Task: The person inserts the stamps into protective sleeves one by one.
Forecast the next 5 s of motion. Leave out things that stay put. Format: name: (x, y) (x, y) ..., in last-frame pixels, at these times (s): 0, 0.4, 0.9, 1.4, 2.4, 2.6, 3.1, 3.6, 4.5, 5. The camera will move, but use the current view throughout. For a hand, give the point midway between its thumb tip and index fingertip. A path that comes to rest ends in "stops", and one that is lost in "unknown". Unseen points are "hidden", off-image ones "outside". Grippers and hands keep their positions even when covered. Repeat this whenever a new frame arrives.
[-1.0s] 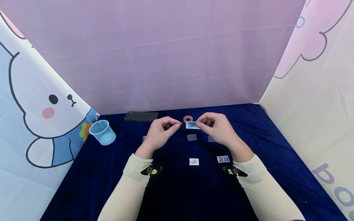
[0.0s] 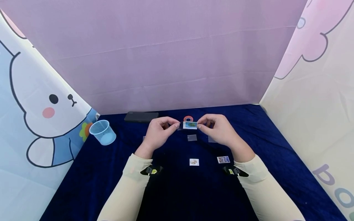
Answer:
blue-green picture stamp: (190, 125) (190, 127) (189, 128) (188, 128) (189, 129) (189, 128) (183, 126) (176, 125) (173, 130) (173, 134)
clear plastic sleeve: (183, 126) (185, 128) (187, 128) (188, 128) (189, 129) (189, 128) (183, 126) (176, 125) (173, 130) (173, 134)
left hand: (179, 125) (179, 125) (180, 126) (181, 126) (181, 127) (181, 127) (176, 125) (170, 124) (167, 129) (167, 132)
right hand: (196, 126) (196, 127) (194, 128) (194, 129) (195, 129) (195, 128) (197, 128) (197, 131) (195, 142) (195, 149)

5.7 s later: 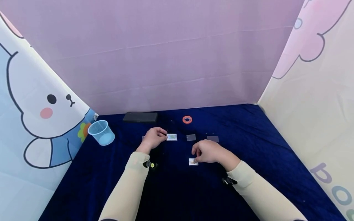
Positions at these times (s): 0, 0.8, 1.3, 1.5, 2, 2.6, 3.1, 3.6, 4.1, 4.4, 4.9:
white stamp with orange figure: (193, 161) (194, 162) (194, 161) (194, 161) (197, 157) (206, 138) (213, 127) (221, 120) (225, 119) stops
left hand: (166, 136) (165, 135) (166, 135) (166, 134) (168, 133) (177, 132) (183, 136) (186, 136) (189, 137) stops
right hand: (192, 159) (194, 162) (196, 162) (196, 162) (200, 156) (207, 136) (215, 127) (222, 120) (227, 118) stops

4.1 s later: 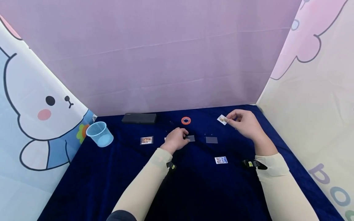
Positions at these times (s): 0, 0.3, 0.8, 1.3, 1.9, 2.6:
clear plastic sleeve: (191, 139) (191, 139) (190, 138) (190, 136) (186, 128) (183, 117)
left hand: (188, 138) (188, 139) (188, 140) (187, 138) (183, 127) (180, 122)

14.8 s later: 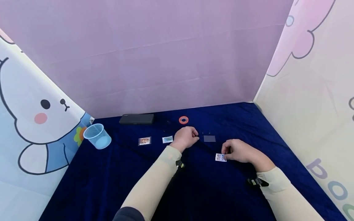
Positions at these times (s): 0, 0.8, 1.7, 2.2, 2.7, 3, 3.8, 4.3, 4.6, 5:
dark blue patterned stamp: (221, 158) (251, 120) (249, 122) (248, 123) (247, 124) (247, 124) (246, 125) (246, 125) (245, 125) (243, 125)
clear plastic sleeve: (210, 139) (210, 139) (213, 138) (214, 138) (213, 138) (213, 138) (210, 136) (209, 134) (206, 132) (202, 128)
left hand: (197, 137) (207, 140) (211, 139) (211, 139) (210, 139) (210, 139) (207, 139) (205, 135) (204, 131) (199, 126)
right hand: (223, 157) (252, 124) (252, 125) (250, 126) (249, 127) (249, 127) (248, 128) (248, 128) stops

